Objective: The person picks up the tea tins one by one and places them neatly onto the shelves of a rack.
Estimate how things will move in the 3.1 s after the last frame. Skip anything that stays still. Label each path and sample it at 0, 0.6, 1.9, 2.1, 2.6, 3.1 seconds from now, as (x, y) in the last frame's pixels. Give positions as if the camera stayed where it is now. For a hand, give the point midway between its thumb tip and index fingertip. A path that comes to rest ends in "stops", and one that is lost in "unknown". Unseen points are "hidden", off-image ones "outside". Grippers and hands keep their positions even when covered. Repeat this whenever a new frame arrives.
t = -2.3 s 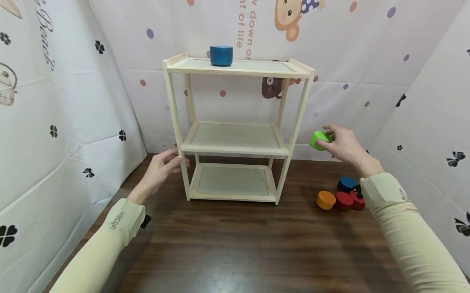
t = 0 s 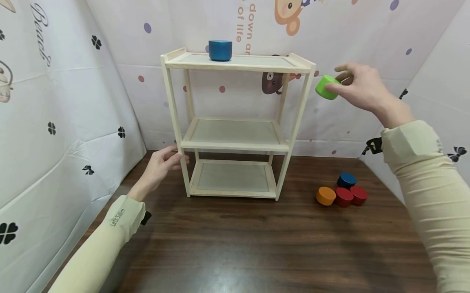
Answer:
green tea tin: (328, 87) (330, 71) (308, 46) (301, 46) (287, 45) (270, 43)
right hand: (335, 74) (342, 53) (316, 27) (309, 28) (291, 28) (274, 24)

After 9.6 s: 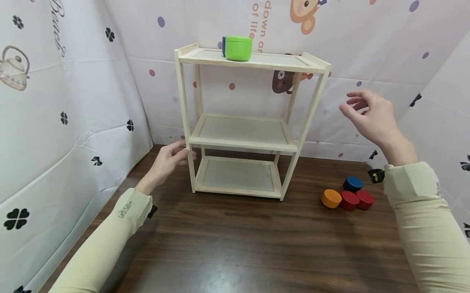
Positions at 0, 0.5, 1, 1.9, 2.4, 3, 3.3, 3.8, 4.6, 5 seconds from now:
right hand: (348, 97) (355, 120) (361, 133) (367, 158) (362, 166) (361, 173) (361, 175) (361, 176) (359, 181) (359, 182)

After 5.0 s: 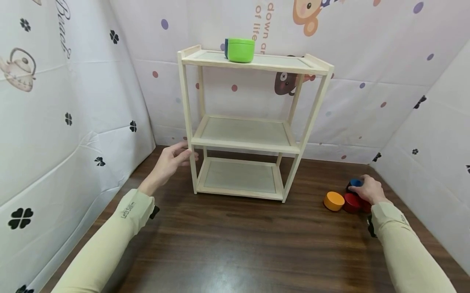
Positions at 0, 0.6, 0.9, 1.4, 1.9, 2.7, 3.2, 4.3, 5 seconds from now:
blue tea tin: (354, 186) (354, 184) (354, 182) (352, 176) (351, 168) (345, 156) (342, 146) (341, 121) (346, 103)
right hand: (362, 184) (361, 181) (360, 178) (358, 172) (355, 163) (348, 149) (344, 138) (345, 110) (355, 90)

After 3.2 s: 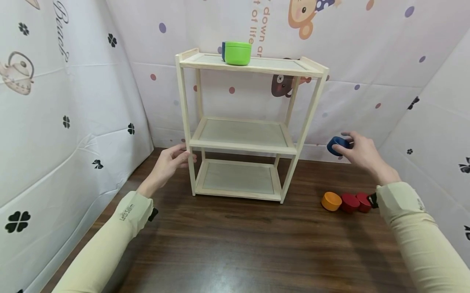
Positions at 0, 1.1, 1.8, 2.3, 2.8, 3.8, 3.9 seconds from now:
blue tea tin: (338, 146) (336, 122) (341, 104) (343, 88) (346, 68) (315, 47) hidden
right hand: (340, 139) (340, 111) (350, 91) (354, 75) (360, 54) (325, 31) unknown

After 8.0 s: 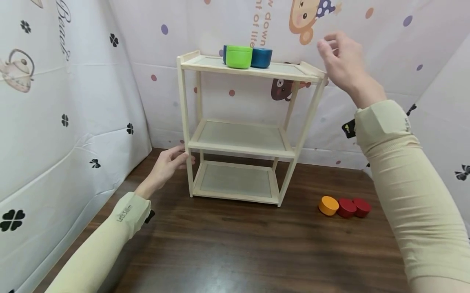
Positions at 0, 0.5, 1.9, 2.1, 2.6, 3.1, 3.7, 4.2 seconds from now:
orange tea tin: (328, 206) (328, 206) (328, 206) (327, 207) (327, 205) (324, 204) (322, 191) (322, 180)
right hand: (326, 36) (349, 66) (325, 197) (326, 199) (330, 204) (327, 200) (328, 186) (328, 173)

